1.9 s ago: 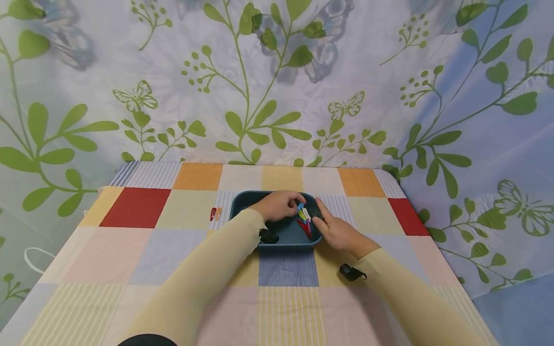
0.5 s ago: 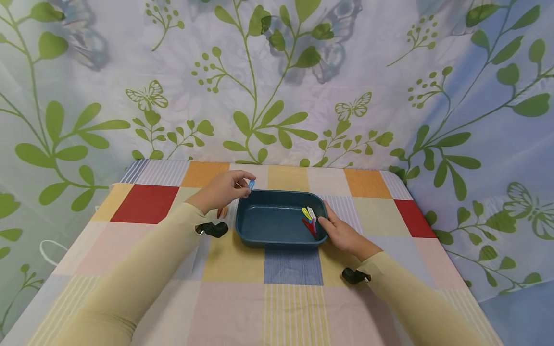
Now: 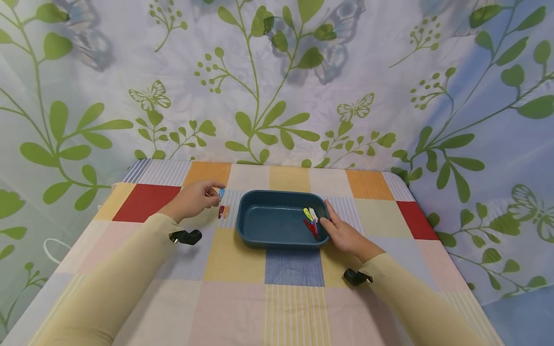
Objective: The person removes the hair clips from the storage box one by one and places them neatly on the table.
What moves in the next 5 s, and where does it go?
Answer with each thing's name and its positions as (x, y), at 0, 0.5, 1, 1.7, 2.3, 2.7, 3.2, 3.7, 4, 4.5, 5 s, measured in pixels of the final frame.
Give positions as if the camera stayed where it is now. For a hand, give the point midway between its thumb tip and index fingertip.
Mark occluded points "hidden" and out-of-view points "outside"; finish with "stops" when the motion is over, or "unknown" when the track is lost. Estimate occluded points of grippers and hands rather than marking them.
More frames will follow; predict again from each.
light blue hair clip: (222, 192) (212, 204) (214, 207) (215, 207) stops
left hand: (226, 194) (216, 206) (217, 209) (219, 209) (219, 210) (219, 210) (216, 210) (217, 209) (217, 210) (220, 211) (222, 212)

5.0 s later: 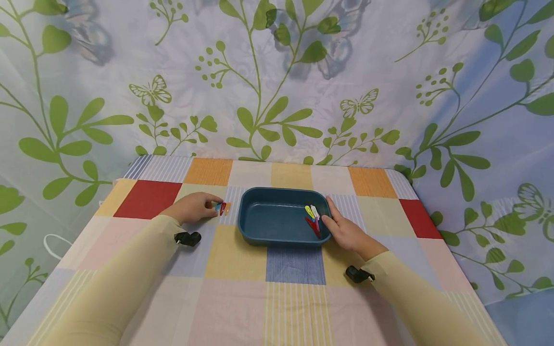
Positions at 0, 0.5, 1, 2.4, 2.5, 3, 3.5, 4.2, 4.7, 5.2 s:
left hand: (223, 209) (223, 210) (222, 210) (293, 200) (297, 202) (311, 209) (319, 212) (318, 224) stops

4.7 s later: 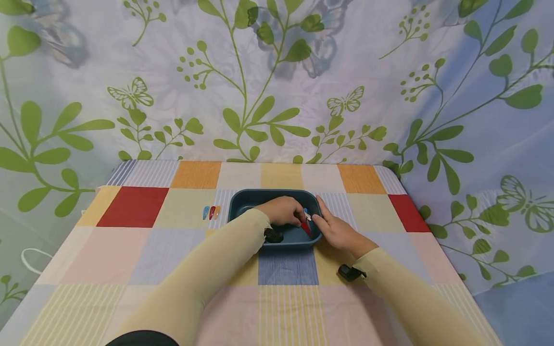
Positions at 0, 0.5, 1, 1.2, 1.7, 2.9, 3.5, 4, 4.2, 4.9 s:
red hair clip: (303, 224) (302, 222) (303, 218) (303, 215) (303, 208) (243, 178) (194, 199) (196, 204) (198, 207) (198, 209)
left hand: (306, 225) (304, 223) (304, 219) (304, 218) (305, 212) (248, 181) (199, 201) (201, 207) stops

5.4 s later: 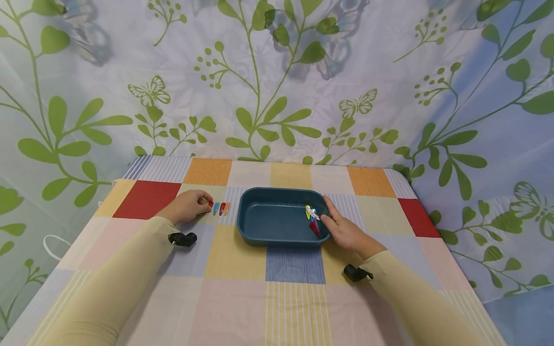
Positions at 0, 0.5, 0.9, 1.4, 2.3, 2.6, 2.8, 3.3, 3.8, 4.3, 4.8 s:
left hand: (214, 207) (213, 206) (214, 208) (214, 205) (254, 190) (269, 193) (278, 196) (299, 203) (314, 212) (319, 216) (318, 224)

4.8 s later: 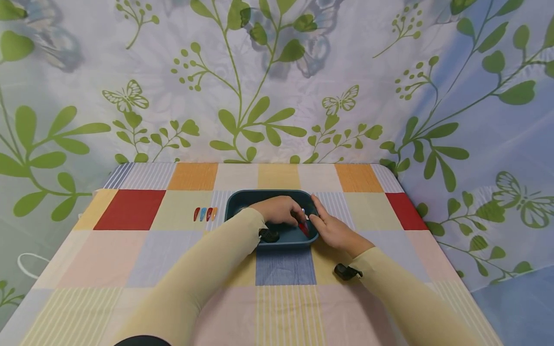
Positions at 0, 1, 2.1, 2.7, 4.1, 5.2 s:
red hair clip: (303, 228) (302, 226) (301, 219) (300, 214) (278, 188) (203, 195)
left hand: (306, 224) (305, 228) (305, 219) (304, 217) (284, 190) (210, 195)

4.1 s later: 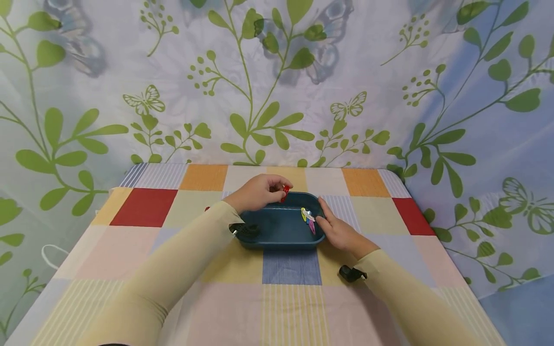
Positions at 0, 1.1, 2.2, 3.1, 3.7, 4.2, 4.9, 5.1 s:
red hair clip: (286, 189) (213, 194) (199, 207) (200, 209) stops
left hand: (292, 191) (221, 195) (203, 207) (205, 211) stops

